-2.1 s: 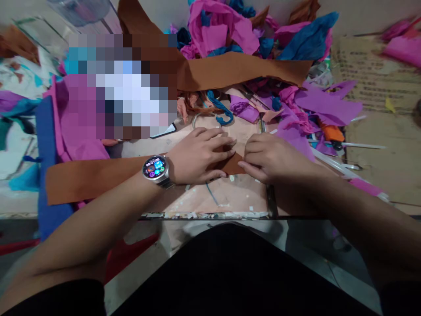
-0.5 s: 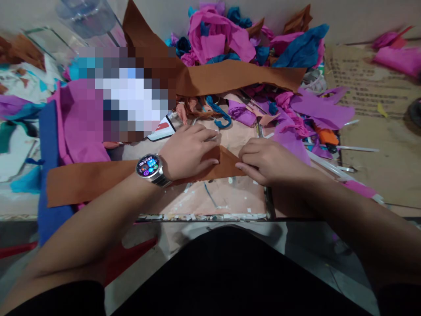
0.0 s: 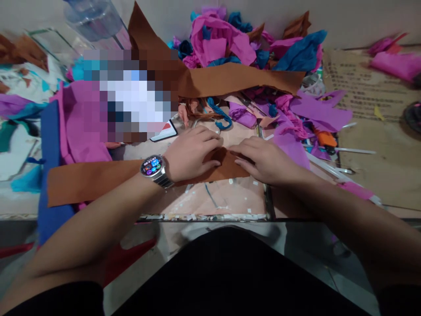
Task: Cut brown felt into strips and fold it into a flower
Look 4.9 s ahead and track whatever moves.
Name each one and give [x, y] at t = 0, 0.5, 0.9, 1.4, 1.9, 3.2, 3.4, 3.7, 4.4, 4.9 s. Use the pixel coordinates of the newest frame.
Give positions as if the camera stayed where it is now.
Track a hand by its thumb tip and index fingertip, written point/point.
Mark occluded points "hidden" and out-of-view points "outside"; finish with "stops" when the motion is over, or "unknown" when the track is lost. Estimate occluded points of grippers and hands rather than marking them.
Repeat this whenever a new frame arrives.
left hand: [219, 163]/[224, 147] [222, 166]/[225, 149] [224, 167]/[227, 149] [223, 160]/[224, 160] [223, 159]/[227, 160] [223, 150]/[222, 150] [226, 154]/[225, 152] [229, 152]/[224, 157] [229, 154]/[226, 158] [230, 156]/[229, 158]

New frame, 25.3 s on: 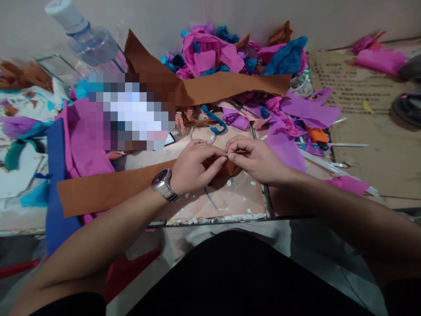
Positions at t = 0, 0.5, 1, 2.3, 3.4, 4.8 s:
left hand: [225, 159]/[225, 161] [222, 158]/[221, 162] [223, 158]/[221, 161] [222, 157]/[222, 158] [215, 147]/[220, 145] [220, 158]/[222, 161]
right hand: [230, 156]/[231, 161] [229, 157]/[227, 158] [231, 158]/[227, 158] [231, 155]/[229, 155] [237, 147]/[237, 148] [229, 159]/[223, 158]

